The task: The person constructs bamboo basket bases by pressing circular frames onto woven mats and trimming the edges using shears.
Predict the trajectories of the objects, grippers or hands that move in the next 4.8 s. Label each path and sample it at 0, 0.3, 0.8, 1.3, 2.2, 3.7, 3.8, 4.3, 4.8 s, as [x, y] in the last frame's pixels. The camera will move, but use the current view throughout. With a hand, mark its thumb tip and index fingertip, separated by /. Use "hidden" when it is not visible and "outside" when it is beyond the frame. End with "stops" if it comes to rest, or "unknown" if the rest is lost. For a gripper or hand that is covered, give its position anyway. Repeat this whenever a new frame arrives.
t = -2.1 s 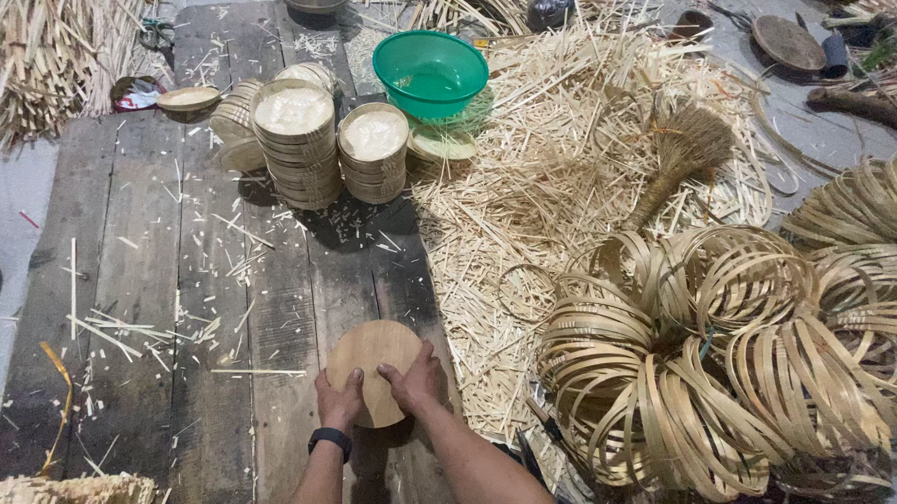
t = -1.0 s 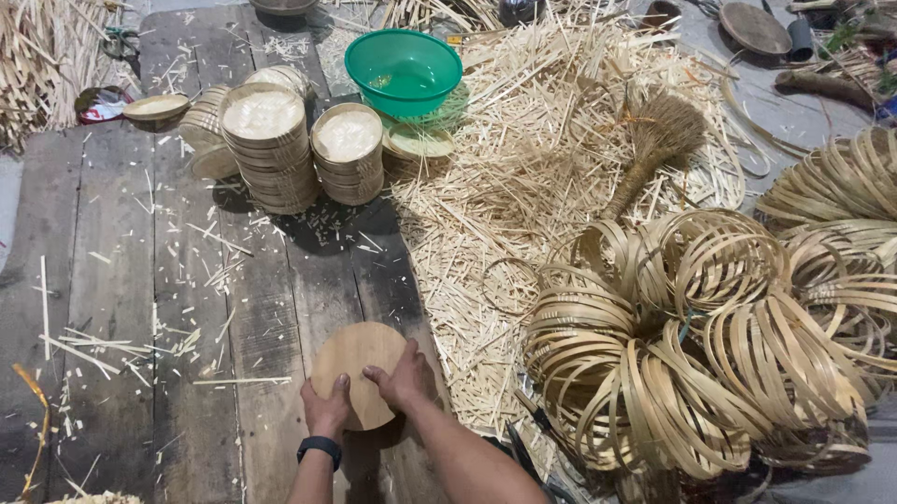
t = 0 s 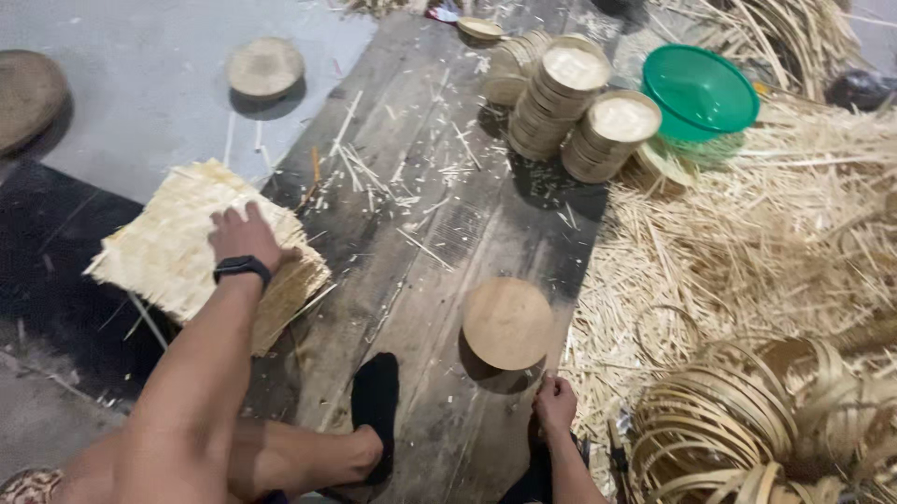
woven bamboo mat: [189, 238] [200, 239] [202, 246] [514, 307] [508, 331] [521, 321] [520, 325] [511, 327] [529, 323]
left hand: [297, 254]/[248, 211] [267, 282]/[225, 268] [204, 251]/[207, 252] [486, 362]/[510, 340] [463, 327]/[451, 322] [478, 321]/[465, 312] [475, 322]/[458, 312] [471, 322]/[453, 315] [473, 318]/[444, 301]
right hand: [547, 372]/[543, 381] [544, 369]/[546, 376] [552, 375]/[551, 384] [593, 351]/[566, 346] [543, 355]/[552, 360] [513, 359]/[519, 333] [523, 352]/[531, 335] [552, 349]/[551, 355] [614, 345]/[617, 349]

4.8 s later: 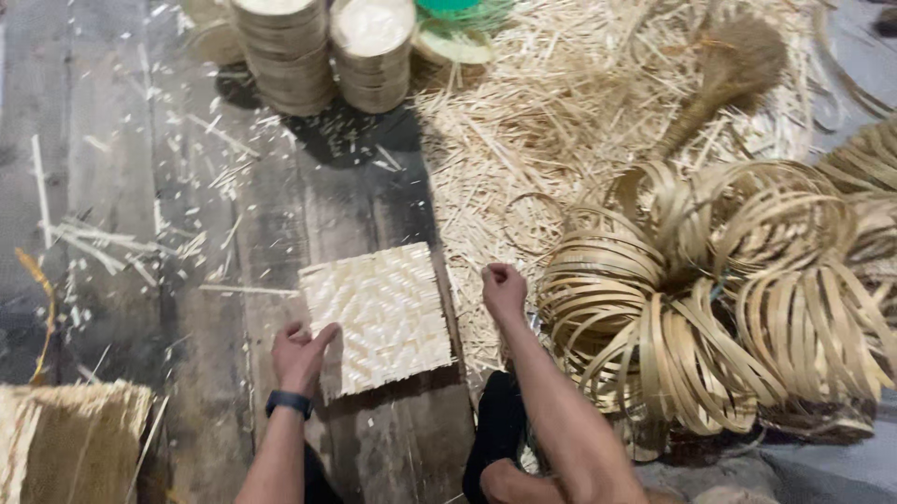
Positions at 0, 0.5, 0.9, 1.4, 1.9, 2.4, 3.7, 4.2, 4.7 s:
woven bamboo mat: [378, 318] [395, 305] stops
large metal shears: hidden [587, 411] [587, 411] [587, 411] [576, 417] [627, 466] [896, 419] outside outside
wooden-handled knife: [550, 362] [550, 362] [550, 362] [550, 362] [550, 362] [550, 362] [559, 395] [563, 401] [562, 404]
left hand: [333, 329]/[295, 327] [309, 302]/[268, 302] [314, 286]/[280, 282] [321, 299]/[297, 294] [351, 308]/[332, 297] [397, 303]/[382, 291] [542, 388]/[546, 373] stops
right hand: [481, 269]/[486, 269] [766, 202]/[771, 208] [754, 364]/[782, 352] [565, 403]/[577, 393] [533, 452]/[556, 431] outside/[600, 488] [826, 424]/[842, 459] [869, 372]/outside [869, 372]/outside

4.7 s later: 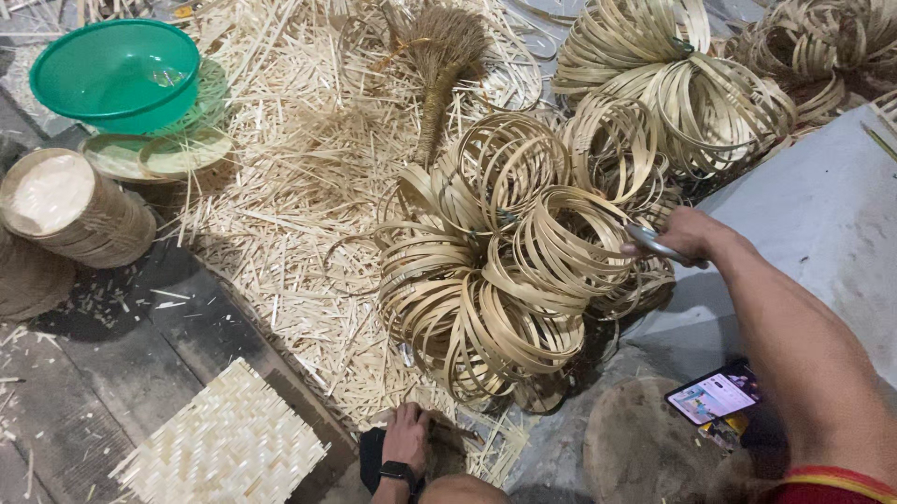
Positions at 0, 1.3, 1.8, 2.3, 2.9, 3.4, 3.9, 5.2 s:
large metal shears: [645, 238] [391, 391] stops
thin bamboo hoop: hidden hidden hidden [584, 227] [284, 419] outside outside outside
wooden-handled knife: [446, 430] [397, 451] [431, 476] hidden hidden hidden hidden hidden
left hand: [423, 429]/[426, 411] [377, 453]/[370, 451] [387, 452]/[376, 430] [307, 471]/[303, 450] [119, 449]/[197, 412] outside outside outside
right hand: [628, 251]/[677, 261] [443, 462]/[458, 423] [587, 446]/[598, 433] [564, 251]/[563, 244] [372, 304]/[356, 329] outside outside [222, 399]/[218, 423]

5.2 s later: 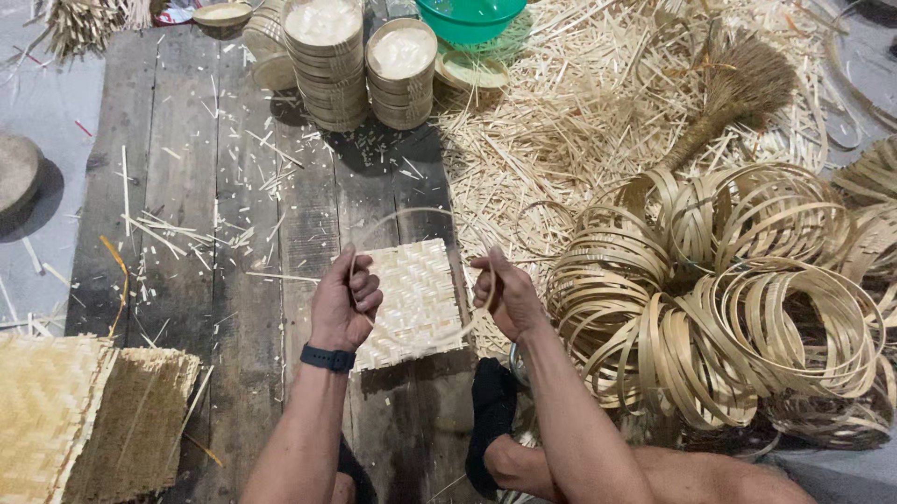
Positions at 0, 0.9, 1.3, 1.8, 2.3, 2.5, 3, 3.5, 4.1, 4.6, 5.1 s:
woven bamboo mat: [404, 304] [404, 304] [404, 304] [404, 304] [401, 300] [408, 280] [413, 271] [411, 296] [404, 304] [409, 300] [406, 307]
thin bamboo hoop: [421, 277] [402, 306] [401, 308] [406, 307] [402, 310] [407, 295] [410, 285] [411, 297] [404, 304] [411, 300] [407, 310]
left hand: [345, 245]/[361, 260] [354, 308]/[346, 302] [354, 309]/[348, 308] [356, 308]/[349, 306] [365, 284]/[359, 271] [401, 254]/[402, 246] [400, 245]/[403, 246] [407, 245]/[402, 251] [404, 251]/[400, 260] [365, 281]/[362, 292] [369, 289]/[369, 290]
right hand: [497, 249]/[474, 264] [448, 291]/[453, 285] [448, 291]/[453, 286] [450, 292]/[456, 287] [423, 319]/[439, 289] [374, 362]/[380, 313] [389, 345]/[381, 313] [423, 253]/[422, 252] [421, 249]/[426, 263] [364, 256]/[387, 256] [445, 240]/[458, 229]

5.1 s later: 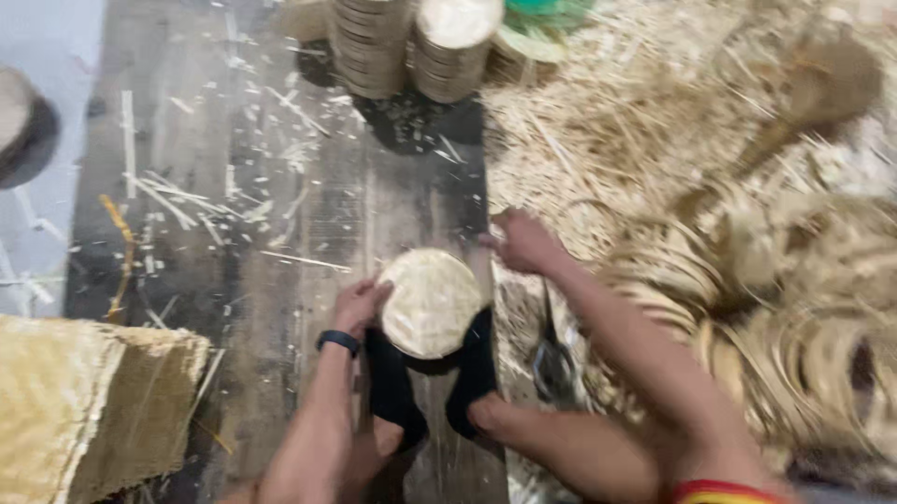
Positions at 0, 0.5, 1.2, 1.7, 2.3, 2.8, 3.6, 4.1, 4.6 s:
round wooden mold with block handle: hidden [446, 300] [440, 280] [445, 291] [456, 296] [459, 300] [456, 300] stops
woven bamboo mat: [429, 302] [449, 262] [430, 236] [442, 249] [451, 252] [453, 255] [447, 254] stops
large metal shears: [549, 350] [550, 336] [550, 326] [533, 304] [513, 287] [507, 283] [509, 280] [514, 286] [507, 281]
thin bamboo hoop: [429, 304] [446, 304] [440, 283] [446, 294] [456, 298] [459, 301] [456, 301] stops
left hand: [389, 280]/[389, 279] [444, 345]/[449, 338] [466, 300]/[455, 268] [470, 308]/[433, 265] [474, 315]/[450, 268] [469, 327]/[460, 270] [469, 319]/[446, 273] [457, 321]/[449, 268] [463, 322]/[457, 274]
right hand: [478, 239]/[491, 223] [542, 379]/[551, 373] [545, 360]/[565, 348] [529, 318]/[549, 313] [521, 307]/[548, 288] [523, 297]/[539, 283] [524, 293]/[540, 278] [536, 299]/[538, 291] [534, 286]/[541, 280]

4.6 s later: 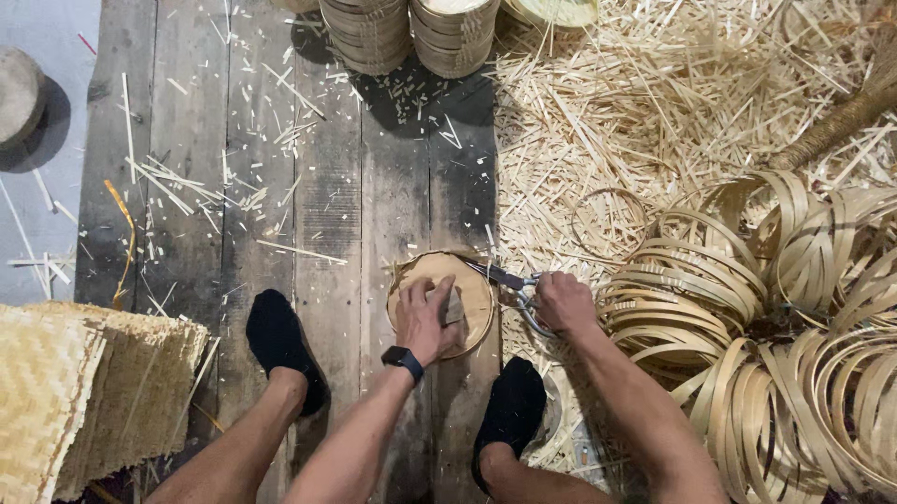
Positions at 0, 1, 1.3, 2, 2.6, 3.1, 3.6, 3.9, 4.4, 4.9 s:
round wooden mold with block handle: [442, 304] [442, 315] [438, 313] [438, 313] [437, 317] [438, 316] [434, 319] [436, 320] [431, 318] [450, 344]
woven bamboo mat: [436, 253] [436, 265] [434, 263] [433, 263] [432, 268] [436, 268] [432, 267] [434, 270] [429, 268] [463, 296]
large metal shears: [513, 283] [503, 289] [508, 287] [505, 287] [499, 292] [498, 292] [500, 289] [501, 290] [530, 269] [552, 269]
thin bamboo hoop: [442, 305] [442, 316] [438, 315] [438, 315] [437, 318] [438, 318] [434, 320] [436, 321] [431, 319] [450, 346]
left hand: [454, 328]/[451, 278] [465, 326]/[439, 282] [459, 329]/[440, 283] [461, 328]/[432, 277] [452, 329]/[445, 280] [448, 335]/[441, 283] [437, 343]/[458, 296] [438, 347]/[464, 304] [432, 346]/[458, 311] [466, 287]/[459, 282]
right hand: [540, 292]/[549, 285] [521, 308]/[543, 290] [537, 301]/[545, 292] [516, 308]/[538, 292] [513, 305]/[535, 289] [522, 302]/[536, 294] [521, 301]/[535, 290] [516, 308]/[539, 292] [532, 291]/[554, 294] [494, 311]/[500, 306]

